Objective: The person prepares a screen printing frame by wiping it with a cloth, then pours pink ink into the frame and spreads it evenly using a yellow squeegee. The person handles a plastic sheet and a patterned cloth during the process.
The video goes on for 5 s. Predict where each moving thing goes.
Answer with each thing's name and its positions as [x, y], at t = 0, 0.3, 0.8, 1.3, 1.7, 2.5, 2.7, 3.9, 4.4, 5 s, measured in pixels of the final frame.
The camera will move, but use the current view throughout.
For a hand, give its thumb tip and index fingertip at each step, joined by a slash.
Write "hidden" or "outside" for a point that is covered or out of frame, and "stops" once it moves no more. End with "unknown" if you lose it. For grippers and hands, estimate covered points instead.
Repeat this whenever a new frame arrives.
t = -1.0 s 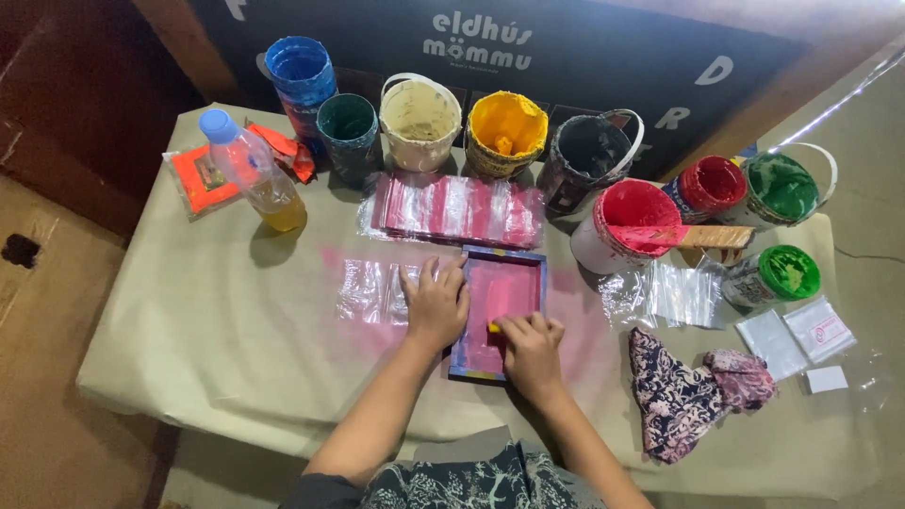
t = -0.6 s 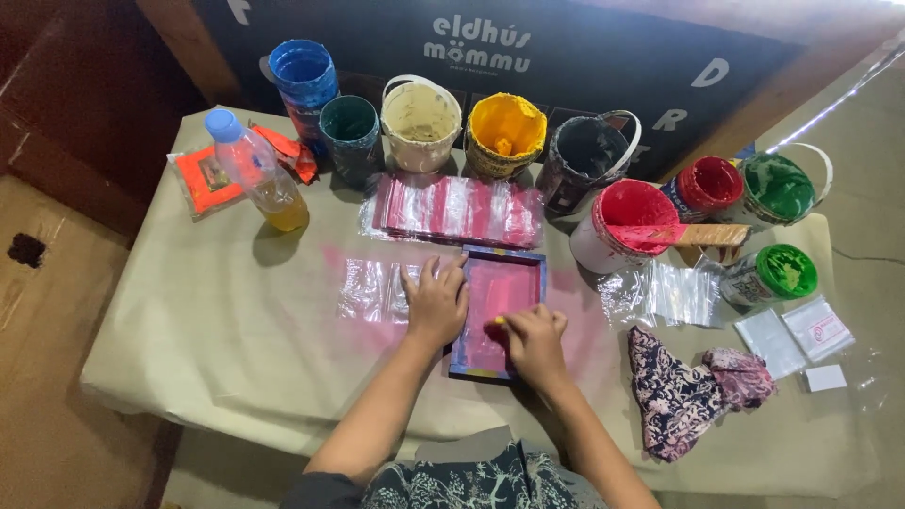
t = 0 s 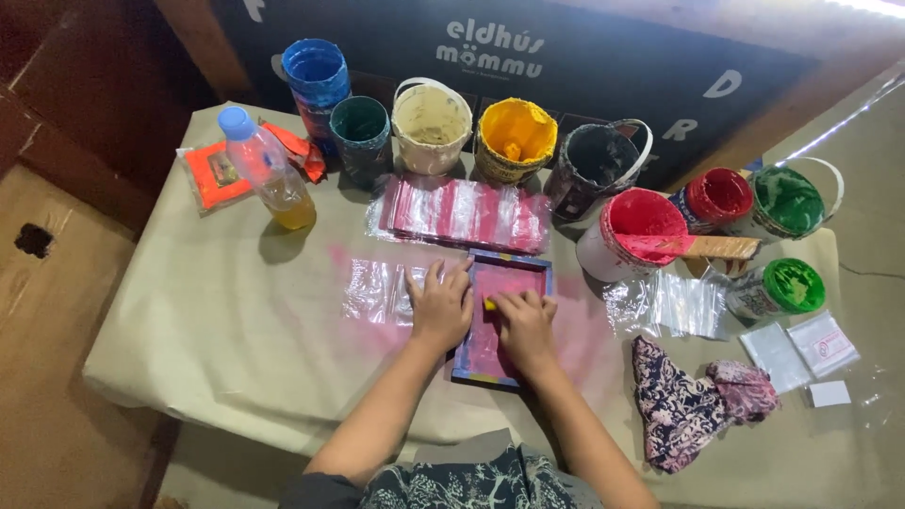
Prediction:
small yellow squeegee: [491, 304] [490, 339] [497, 317] [484, 290] [485, 349] [499, 281] [496, 304] [510, 277] [505, 326] [526, 293]
left hand: [471, 292]/[468, 290] [471, 293]/[468, 291] [471, 294]/[467, 291] [469, 292]/[468, 291] [469, 293]/[469, 291] [471, 293]/[468, 291] [472, 292]/[468, 290] [483, 385]/[472, 312] stops
right hand: [500, 311]/[489, 299] [500, 346]/[487, 332] [502, 323]/[493, 316] [488, 295]/[481, 286] [492, 353]/[483, 342] [506, 287]/[497, 279] [507, 312]/[494, 299] [518, 280]/[509, 272] [516, 332]/[501, 323] [529, 296]/[526, 293]

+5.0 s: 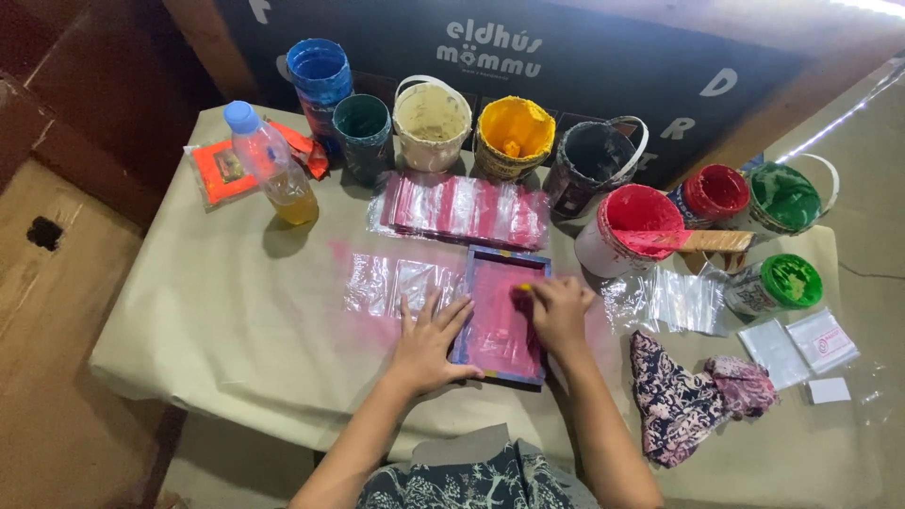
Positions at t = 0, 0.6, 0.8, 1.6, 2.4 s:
small yellow squeegee: [526, 288] [515, 315] [510, 346] [530, 273] [505, 345]
right hand: [529, 292]/[526, 289] [526, 321]/[514, 313] [522, 352]/[510, 342] [541, 278]/[531, 271] [514, 358]/[506, 343]

